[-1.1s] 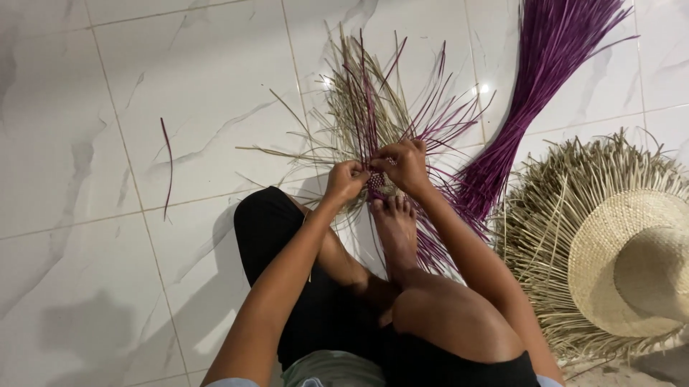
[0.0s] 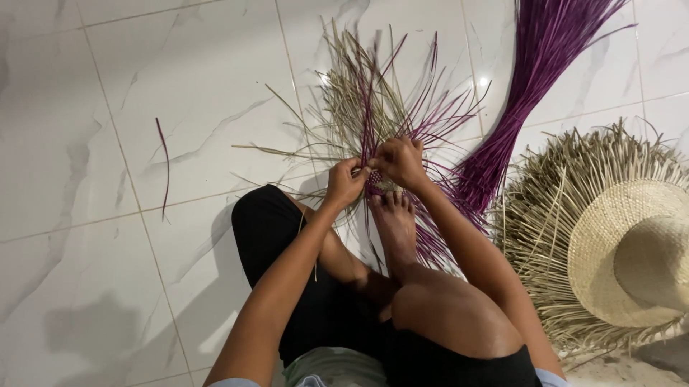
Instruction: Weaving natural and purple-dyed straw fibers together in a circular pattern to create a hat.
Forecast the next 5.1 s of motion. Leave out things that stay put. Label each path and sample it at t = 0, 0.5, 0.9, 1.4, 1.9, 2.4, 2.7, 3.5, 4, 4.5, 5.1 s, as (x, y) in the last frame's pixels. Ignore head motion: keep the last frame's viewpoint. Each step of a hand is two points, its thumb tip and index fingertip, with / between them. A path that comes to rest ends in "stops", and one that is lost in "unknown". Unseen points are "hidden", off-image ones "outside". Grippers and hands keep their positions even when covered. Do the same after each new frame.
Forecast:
left hand: (366, 170)/(369, 167) (370, 172)/(365, 171) (371, 168)/(365, 168) (364, 170)/(359, 185) (359, 176)/(354, 173) (358, 176)/(354, 175) (359, 174)/(354, 176) (358, 171)/(359, 170) (356, 172)/(353, 167) (359, 170)/(350, 168) (362, 172)/(360, 170)
right hand: (371, 165)/(378, 160) (374, 171)/(375, 169) (377, 172)/(379, 168) (316, 197)/(321, 197) (318, 203)/(324, 206) (397, 165)/(393, 159) (368, 186)/(363, 163) (361, 169)/(369, 165) (362, 165)/(373, 163) stops

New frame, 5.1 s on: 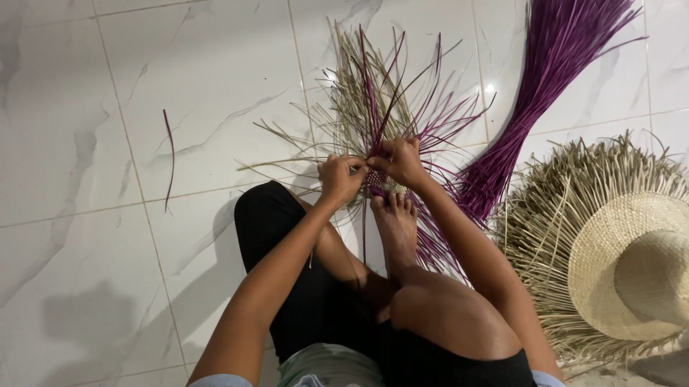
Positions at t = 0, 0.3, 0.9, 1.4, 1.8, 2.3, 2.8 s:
right hand: (365, 164)/(378, 161) (366, 166)/(381, 161) (365, 164)/(378, 162) (370, 160)/(375, 157) (378, 174)/(380, 170) (372, 166)/(381, 160) (374, 158)/(380, 156)

